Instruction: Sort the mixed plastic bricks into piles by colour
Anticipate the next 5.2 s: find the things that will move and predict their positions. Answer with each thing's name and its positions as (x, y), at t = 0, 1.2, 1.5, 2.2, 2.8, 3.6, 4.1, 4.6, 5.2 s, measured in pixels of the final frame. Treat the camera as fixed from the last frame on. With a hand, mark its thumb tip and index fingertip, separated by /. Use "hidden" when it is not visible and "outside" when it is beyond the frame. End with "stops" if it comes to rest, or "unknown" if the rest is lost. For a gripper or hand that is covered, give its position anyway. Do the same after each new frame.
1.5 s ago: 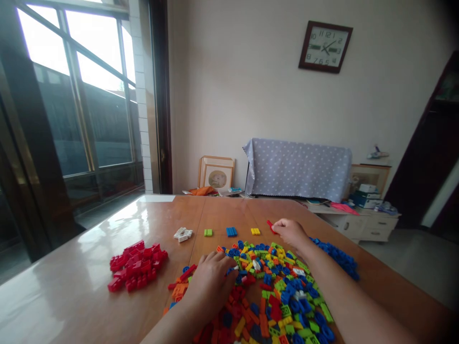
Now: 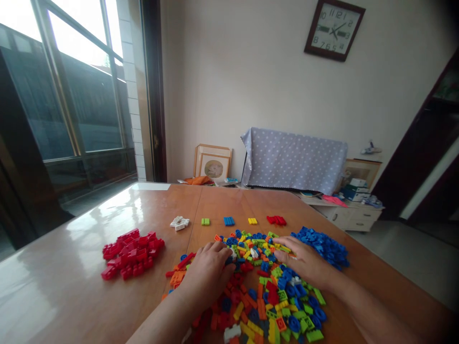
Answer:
small red brick: hidden hidden hidden (254, 260) (242, 260) (138, 234) hidden hidden hidden
left hand: (233, 266)/(236, 259) (230, 271)/(233, 268) (227, 271)/(235, 266) (236, 276)/(240, 270) (243, 274)/(242, 263) (135, 237)/(141, 229) (136, 237)/(141, 227) (220, 252)/(221, 243) (227, 263)/(231, 260)
right hand: (278, 255)/(272, 243) (261, 249)/(255, 247) (270, 247)/(264, 246) (256, 266)/(253, 260) (249, 272)/(242, 259) (261, 263)/(257, 254) (265, 256)/(260, 250) (267, 253)/(263, 246) (272, 252)/(264, 249)

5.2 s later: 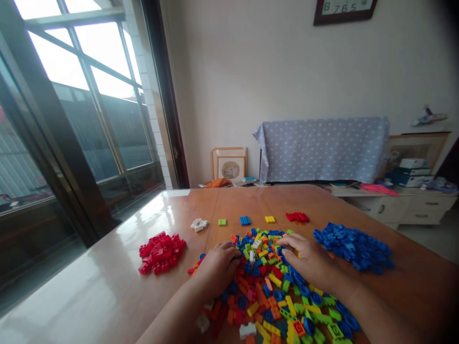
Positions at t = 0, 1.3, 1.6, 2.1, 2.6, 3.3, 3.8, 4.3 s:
small blue brick: hidden (299, 223) (327, 222) (333, 227) hidden hidden hidden hidden
left hand: (240, 261)/(245, 259) (237, 250)/(242, 253) stops
right hand: (286, 250)/(278, 247) (305, 220)/(299, 226) (327, 216)/(329, 217) (333, 229)/(329, 224) (334, 225)/(328, 222) (328, 236)/(326, 243) (326, 245)/(333, 255) (326, 239)/(329, 250)

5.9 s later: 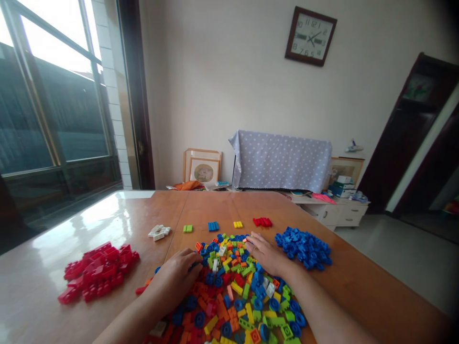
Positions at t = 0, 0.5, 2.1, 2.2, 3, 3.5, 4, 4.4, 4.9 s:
left hand: (202, 264)/(206, 265) (201, 264)/(205, 265) (186, 255)/(189, 253) (185, 254)/(189, 253) (182, 254)/(187, 253) (183, 256)/(186, 256) (185, 258)/(188, 260) stops
right hand: (247, 244)/(247, 237) (252, 240)/(248, 234) (263, 279)/(267, 263) (264, 278)/(266, 263) (277, 271)/(273, 260) (277, 299)/(279, 270) (265, 317)/(268, 279) (288, 261)/(283, 252) (272, 257)/(269, 256)

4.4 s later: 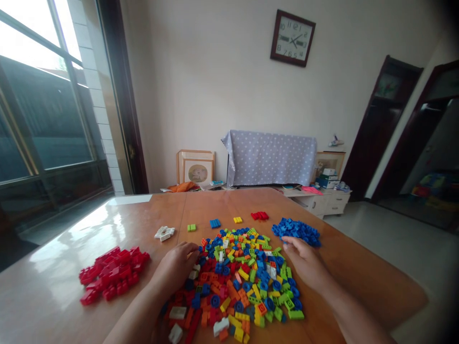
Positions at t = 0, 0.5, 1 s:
right hand: (286, 245)/(281, 239) (272, 244)/(269, 244) (273, 248)/(271, 250)

